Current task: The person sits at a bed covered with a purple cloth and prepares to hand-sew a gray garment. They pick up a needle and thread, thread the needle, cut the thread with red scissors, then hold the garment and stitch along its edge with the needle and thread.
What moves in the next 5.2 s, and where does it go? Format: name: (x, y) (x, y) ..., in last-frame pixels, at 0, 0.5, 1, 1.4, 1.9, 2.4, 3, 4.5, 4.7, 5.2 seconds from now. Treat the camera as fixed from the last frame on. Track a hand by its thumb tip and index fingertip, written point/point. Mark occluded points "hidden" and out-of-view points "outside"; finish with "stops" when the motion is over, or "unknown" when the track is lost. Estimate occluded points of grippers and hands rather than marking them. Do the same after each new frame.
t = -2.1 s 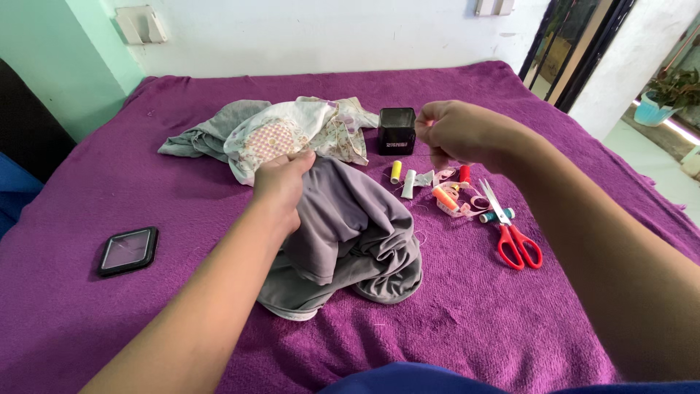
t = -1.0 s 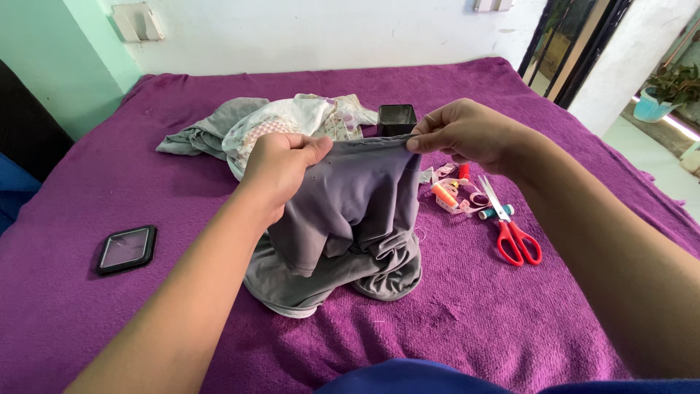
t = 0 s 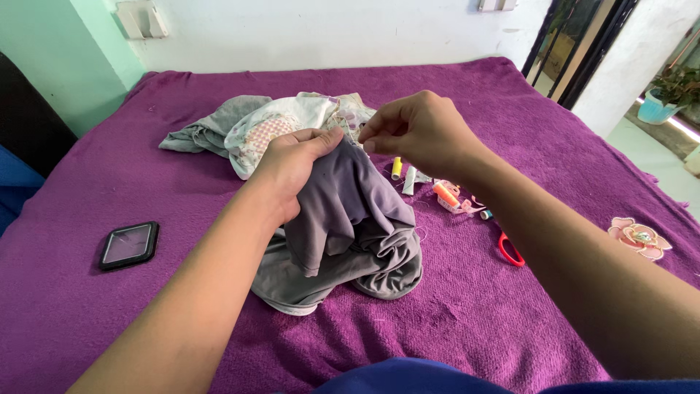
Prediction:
sewing needle with thread: (359, 144) (359, 144) (361, 139) (360, 139) (364, 130) (357, 136) (394, 139) (387, 144) (387, 140) (372, 149)
left hand: (339, 132)/(341, 143) (343, 130)/(344, 144) (351, 129)/(342, 141) (346, 128)/(355, 136) (346, 125)/(362, 129) (352, 134)/(356, 147) (336, 138)/(337, 152) (362, 150)/(361, 150) (354, 145)/(356, 146) (348, 145)/(355, 149)
right hand: (370, 144)/(368, 138) (370, 148)/(369, 141) (374, 141)/(370, 135) (370, 144)/(368, 138) (366, 134)/(361, 124) (357, 139)/(357, 138) (396, 149)/(399, 149) (387, 150)/(394, 163) (395, 145)/(385, 141) (379, 151)/(376, 144)

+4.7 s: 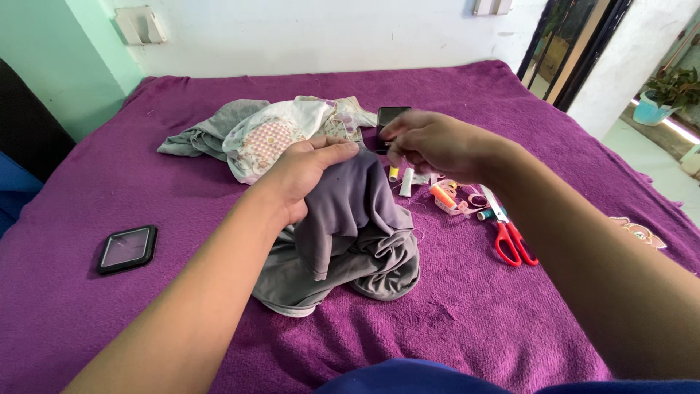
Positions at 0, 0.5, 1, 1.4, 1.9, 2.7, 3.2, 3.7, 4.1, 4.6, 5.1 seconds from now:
sewing needle with thread: (385, 142) (370, 151) (367, 153) (366, 149) (369, 143) (360, 137) (380, 106) (382, 116) (404, 138) (378, 156) (418, 126)
left hand: (353, 148)/(354, 149) (347, 148)/(354, 152) (357, 147)/(360, 149) (360, 144)/(358, 149) (352, 139)/(360, 147) (356, 144)/(365, 148) (347, 152)/(354, 159) (329, 165)/(335, 170) (321, 172)/(326, 178) (369, 153)/(370, 155) (327, 182)/(321, 171)
right hand: (394, 147)/(383, 144) (378, 154)/(374, 146) (375, 158)/(373, 149) (374, 152)/(373, 144) (375, 150)/(375, 144) (362, 142)/(359, 131) (386, 99)/(383, 109) (387, 118)/(387, 125) (408, 140)/(410, 150) (376, 164)/(381, 173) (413, 133)/(420, 147)

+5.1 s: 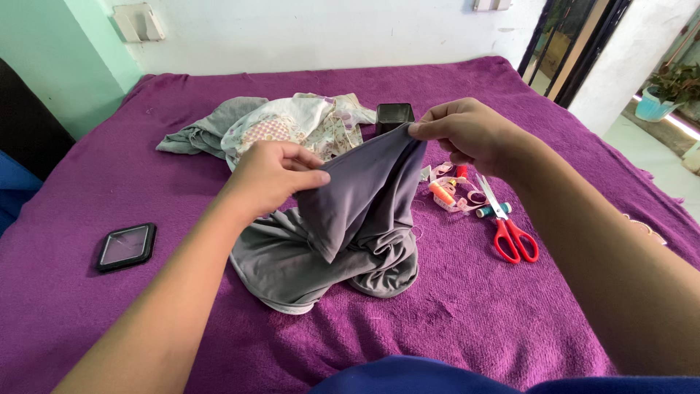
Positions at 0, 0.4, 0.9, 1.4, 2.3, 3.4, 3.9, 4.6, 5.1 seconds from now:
sewing needle with thread: (418, 123) (415, 124) (411, 129) (409, 131) (403, 160) (401, 133) (430, 107) (399, 120) (399, 116)
left hand: (326, 179)/(321, 168) (308, 151)/(309, 158) (310, 126)/(309, 144) (305, 156)/(324, 153) (335, 153)/(335, 148) (379, 164)/(367, 159) (367, 157)/(372, 168) (379, 167)/(368, 157) (356, 144)/(356, 142)
right hand: (413, 130)/(420, 143) (410, 133)/(415, 145) (406, 136)/(413, 147) (403, 138)/(410, 144) (403, 172)/(406, 176) (394, 149)/(392, 144) (414, 128)/(412, 128) (389, 135)/(388, 139) (384, 132)/(385, 136)

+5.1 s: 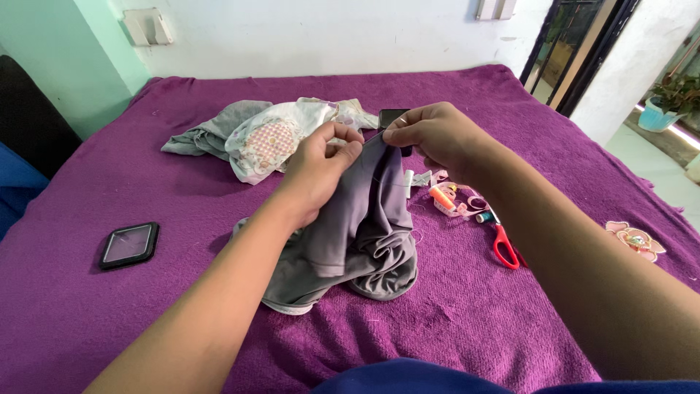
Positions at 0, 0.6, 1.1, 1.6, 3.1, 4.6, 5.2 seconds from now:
sewing needle with thread: (401, 120) (398, 125) (400, 124) (391, 132) (365, 150) (362, 145) (363, 141)
left hand: (359, 148)/(359, 145) (369, 160)/(360, 152) (348, 152)/(346, 149) (339, 147)/(350, 150) (346, 146)/(354, 156) (345, 141)/(355, 152) (350, 140)/(360, 151)
right hand: (387, 136)/(388, 140) (389, 136)/(390, 141) (387, 140)/(387, 146) (378, 148)/(379, 155) (375, 153)/(374, 149) (372, 151)/(369, 146) (370, 148)/(362, 135)

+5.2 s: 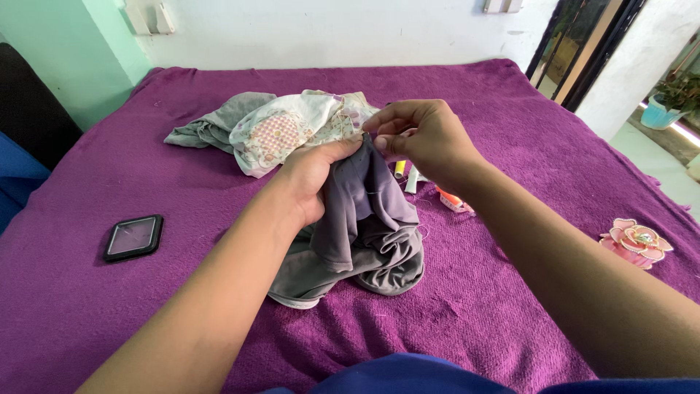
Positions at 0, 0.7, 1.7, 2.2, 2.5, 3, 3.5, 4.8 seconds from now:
sewing needle with thread: (370, 136) (414, 82) (453, 74) (366, 149) stops
left hand: (356, 135)/(366, 146) (342, 142)/(353, 152) (334, 147)/(346, 164) (345, 144)/(355, 159) (346, 140)/(354, 158) (348, 134)/(357, 153) (352, 137)/(356, 148) (357, 138)/(352, 167)
right hand: (376, 143)/(368, 130) (409, 89)/(405, 99) (453, 80)/(453, 87) (373, 150)/(374, 148) (372, 149)/(373, 145) (373, 145)/(374, 143) (372, 150)/(375, 146) (373, 155)/(372, 149)

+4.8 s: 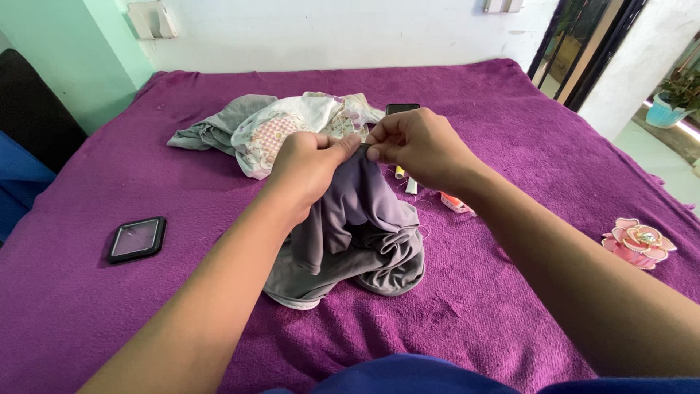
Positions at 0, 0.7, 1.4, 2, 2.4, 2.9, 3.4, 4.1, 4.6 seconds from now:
sewing needle with thread: (366, 144) (366, 141) (389, 107) (448, 100) (376, 133) (363, 148) (365, 148) (374, 146) (374, 143)
left hand: (356, 138)/(351, 167) (359, 135)/(369, 149) (346, 145)/(350, 152) (338, 145)/(343, 158) (349, 139)/(355, 159) (350, 135)/(354, 157) (359, 138)/(357, 155) (360, 149)/(359, 156) (355, 147)/(363, 156)
right hand: (372, 155)/(372, 149) (364, 148)/(360, 140) (397, 107)/(392, 114) (442, 112)/(442, 123) (390, 134)/(377, 139) (371, 149)/(371, 148) (377, 154)/(373, 146) (382, 153)/(380, 142) (374, 149)/(373, 146)

